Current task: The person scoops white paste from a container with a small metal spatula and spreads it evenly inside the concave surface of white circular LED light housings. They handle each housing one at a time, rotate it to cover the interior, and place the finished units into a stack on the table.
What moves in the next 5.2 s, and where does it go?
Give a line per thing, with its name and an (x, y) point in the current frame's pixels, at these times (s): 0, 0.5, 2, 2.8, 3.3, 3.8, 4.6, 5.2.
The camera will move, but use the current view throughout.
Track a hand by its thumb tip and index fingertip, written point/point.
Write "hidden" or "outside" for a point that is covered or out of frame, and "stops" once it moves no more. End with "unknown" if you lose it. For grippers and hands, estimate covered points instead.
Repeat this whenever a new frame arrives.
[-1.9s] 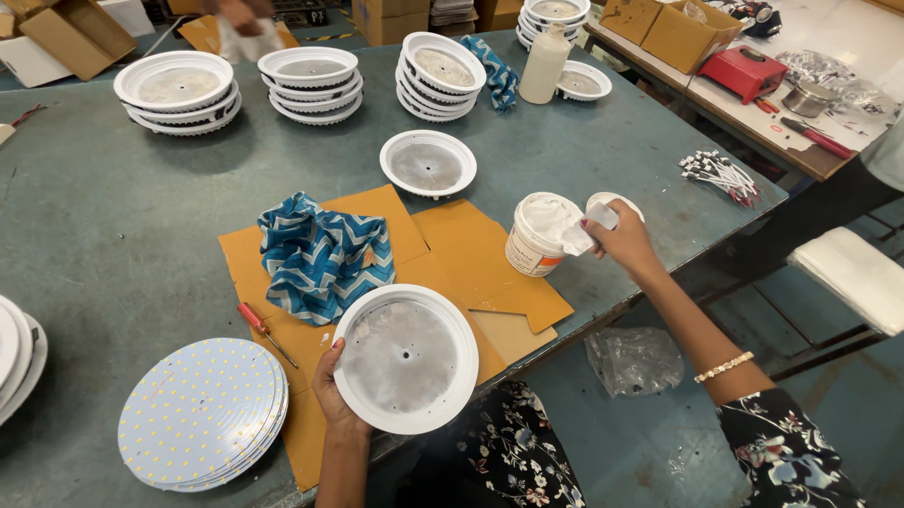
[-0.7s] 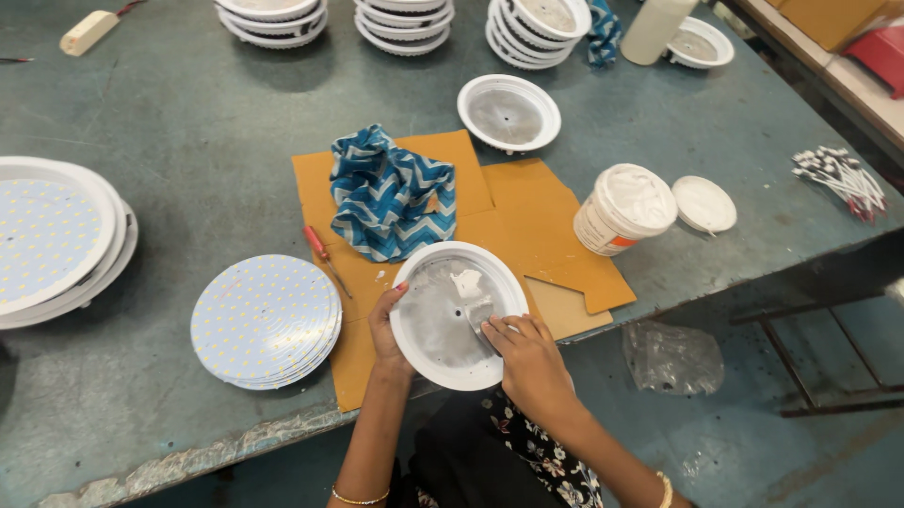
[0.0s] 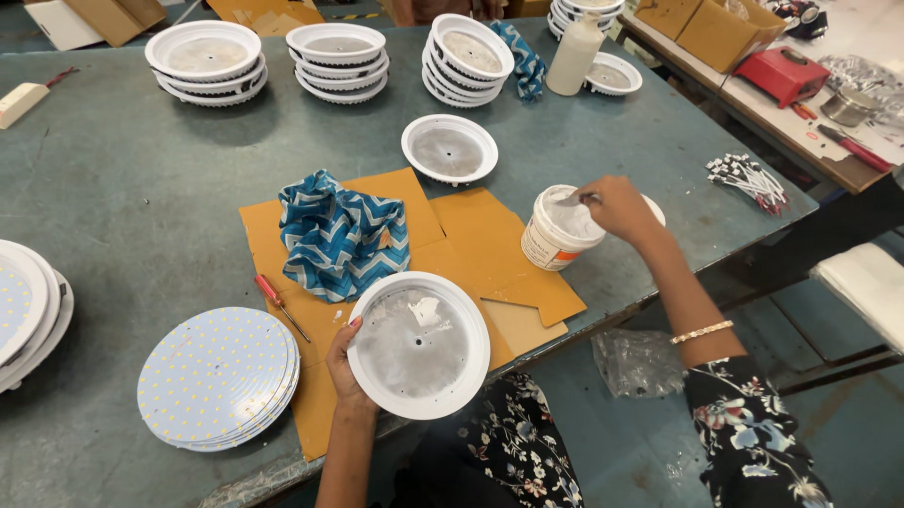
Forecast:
white round light housing: (418, 344) (417, 344) (412, 345) (413, 340) (430, 352) (454, 363) (457, 347) (467, 347)
small metal spatula: (575, 200) (593, 194) (565, 169) (428, 330) (477, 313) (470, 302) (464, 391) (497, 369)
left hand: (355, 323)/(379, 309) (354, 323)/(379, 308) (350, 324)/(377, 309) (353, 318)/(378, 308) (392, 344)/(387, 316) (436, 343)/(417, 319) (418, 302)/(417, 302) (440, 314)/(424, 305)
right hand: (587, 201)/(575, 193) (592, 193)/(587, 185) (584, 167)/(576, 159) (447, 367)/(428, 335) (480, 310)/(491, 325) (464, 310)/(468, 307) (492, 390)/(462, 383) (501, 376)/(486, 354)

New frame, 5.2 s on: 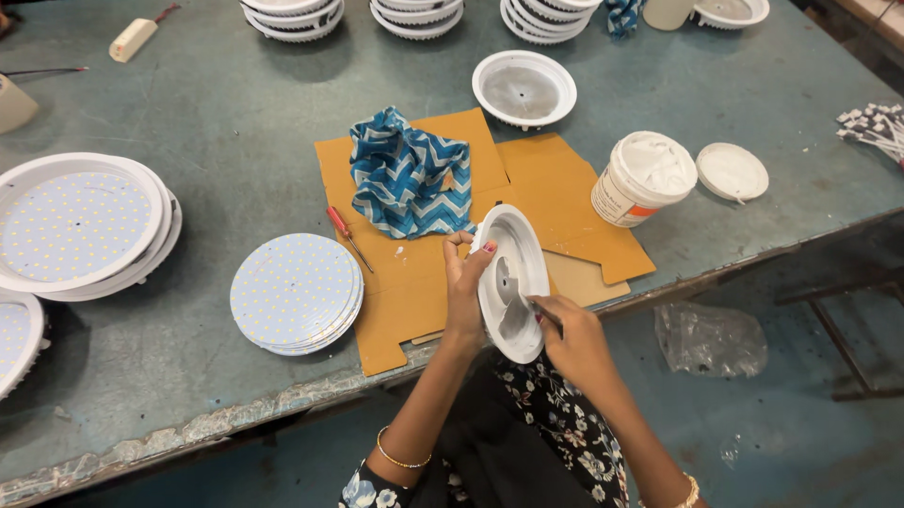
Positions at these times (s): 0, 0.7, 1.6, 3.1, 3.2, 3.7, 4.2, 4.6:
white round light housing: (510, 284) (508, 291) (500, 282) (468, 277) stops
small metal spatula: (540, 310) (541, 268) (503, 300) (494, 232) (478, 226) (443, 307) (511, 237) (511, 266)
left hand: (486, 249)/(472, 240) (487, 269)/(466, 255) (462, 260)/(453, 249) (408, 254)/(429, 240) (407, 254)/(428, 240) (407, 252)/(429, 239) (412, 255)/(431, 243) (415, 253)/(432, 243)
right hand: (543, 317)/(530, 295) (537, 274)/(530, 258) (517, 312)/(492, 294) (493, 240)/(484, 230) (481, 232)/(475, 224) (470, 318)/(435, 307) (514, 247)/(501, 235) (514, 270)/(512, 260)

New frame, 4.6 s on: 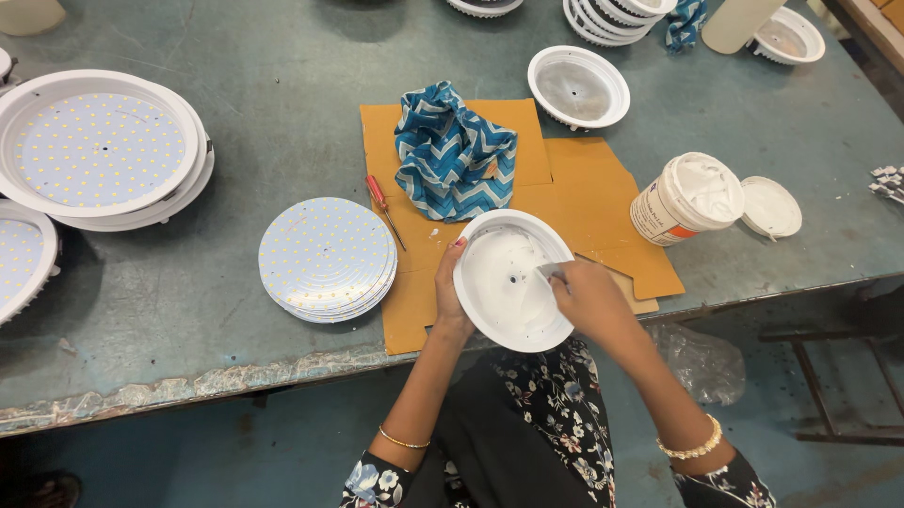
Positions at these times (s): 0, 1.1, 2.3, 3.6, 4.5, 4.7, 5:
white round light housing: (514, 279) (513, 281) (519, 270) (534, 267) (529, 276) stops
small metal spatula: (554, 272) (534, 253) (600, 264) (621, 265) (673, 234) (765, 183) (743, 192)
round LED board with metal back: (325, 254) (325, 254) (325, 254) (325, 254) (331, 256) (423, 291) (457, 285)
left hand: (459, 244)/(477, 236) (456, 247)/(473, 238) (480, 229)/(490, 227) (419, 253)/(337, 211) (328, 302)/(366, 210) (404, 303)/(476, 246) (441, 281)/(470, 255)
right hand: (557, 277)/(555, 266) (550, 265)/(539, 254) (594, 266)/(589, 254) (615, 265)/(611, 248) (677, 239)/(675, 221) (760, 191)/(755, 177) (747, 202)/(731, 190)

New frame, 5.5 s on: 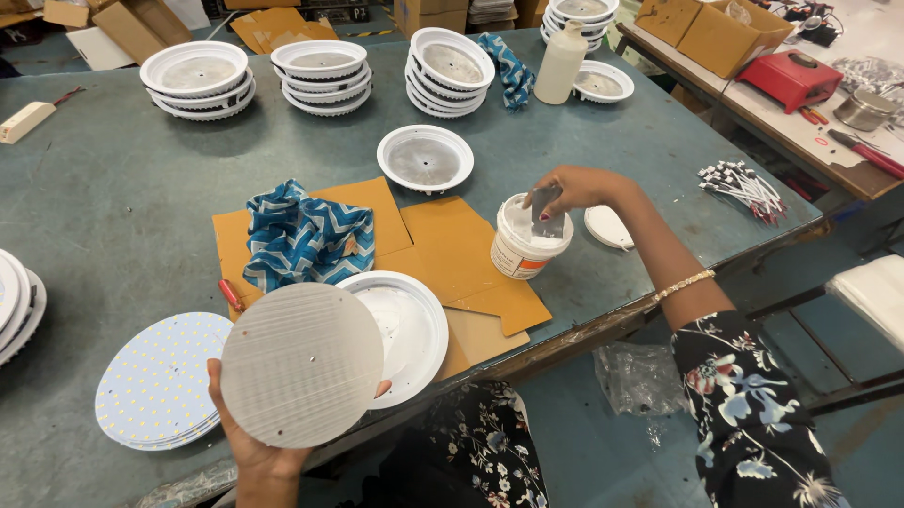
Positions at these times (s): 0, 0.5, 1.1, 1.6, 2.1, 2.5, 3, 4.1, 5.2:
small metal spatula: (547, 209) (543, 214) (538, 195) (367, 284) (323, 342) (539, 211) (560, 201) (543, 203) (385, 328)
round LED board with metal back: (302, 364) (289, 376) (384, 324) (381, 303) (345, 316) (330, 328) (333, 341) (343, 339) (353, 330)
left hand: (211, 371)/(271, 334) (189, 386)/(252, 342) (292, 314)/(359, 285) (286, 300)/(345, 269) (239, 321)/(298, 285) (191, 332)/(273, 293) (207, 342)/(281, 310) (224, 339)/(292, 308) (254, 352)/(314, 311)
right hand: (545, 222)/(525, 208) (538, 224)/(532, 198) (537, 193)/(545, 179) (379, 302)/(362, 264) (357, 371)/(332, 337) (545, 211)/(547, 195) (554, 197)/(561, 181) (549, 201)/(552, 192) (385, 335)/(378, 315)

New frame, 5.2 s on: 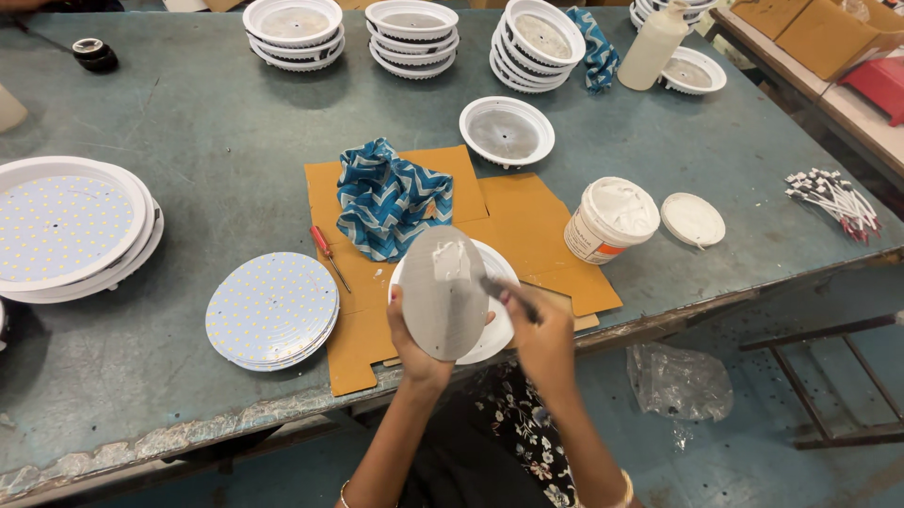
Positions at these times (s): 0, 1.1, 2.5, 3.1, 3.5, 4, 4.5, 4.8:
small metal spatula: (506, 294) (510, 317) (522, 317) (534, 291) (507, 312) (478, 283) (483, 275) (496, 322)
round LED board with metal back: (444, 292) (484, 307) (485, 292) (477, 291) (474, 289) (468, 286) stops
left hand: (391, 298)/(434, 269) (461, 287)/(488, 280) (460, 287)/(477, 259) (454, 296)/(463, 257) (451, 294)/(465, 259) (432, 281)/(462, 261) (425, 282)/(467, 262) (416, 277)/(460, 256)
right hand: (507, 300)/(499, 282) (501, 322)/(492, 298) (512, 322)/(515, 316) (516, 295)/(517, 295) (498, 314)/(501, 309) (492, 296)/(474, 273) (512, 287)/(490, 263) (523, 322)/(499, 299)

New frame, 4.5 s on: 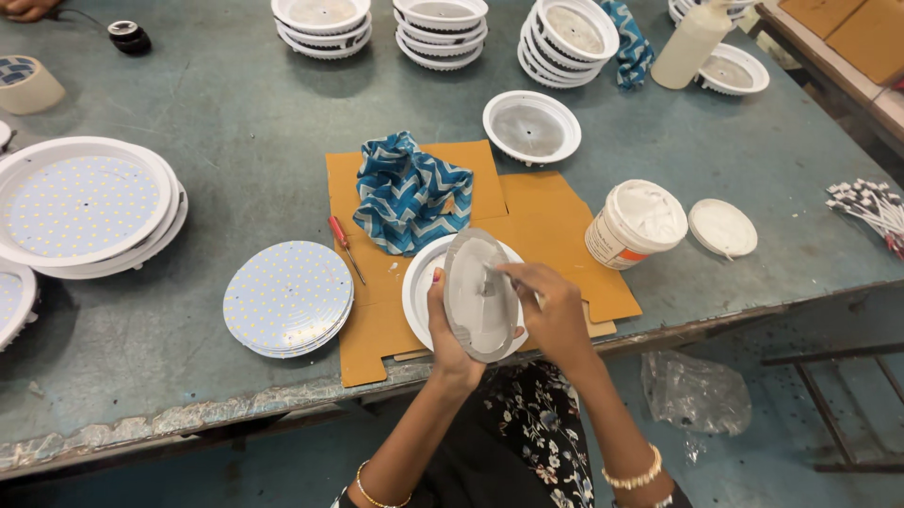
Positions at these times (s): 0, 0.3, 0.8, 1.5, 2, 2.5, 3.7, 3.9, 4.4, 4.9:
white round light housing: (460, 296) (460, 296) (460, 296) (460, 296) (460, 296) (460, 296) (460, 296) (466, 300) (453, 325) (135, 345)
small metal spatula: (493, 279) (504, 329) (515, 336) (538, 346) (494, 303) (505, 310) (583, 272) (579, 274) (582, 273) (591, 253)
round LED board with metal back: (479, 295) (476, 291) (474, 293) (486, 305) (496, 319) (476, 320) (478, 299) (471, 299) (453, 324) (133, 350)
left hand: (433, 284)/(478, 264) (424, 278)/(471, 258) (429, 282)/(469, 259) (428, 274)/(491, 262) (455, 289)/(502, 279) (420, 281)/(482, 270) (447, 311)/(416, 276) (432, 327)/(406, 303) (392, 346)/(390, 319) (92, 416)/(85, 396)
right hand: (523, 293)/(501, 267) (532, 331)/(508, 306) (518, 340)/(503, 318) (541, 349)/(516, 325) (511, 317)/(496, 293) (531, 329)/(505, 298) (580, 278)/(582, 268) (576, 278)/(577, 267) (578, 280)/(582, 271) (587, 262)/(587, 247)

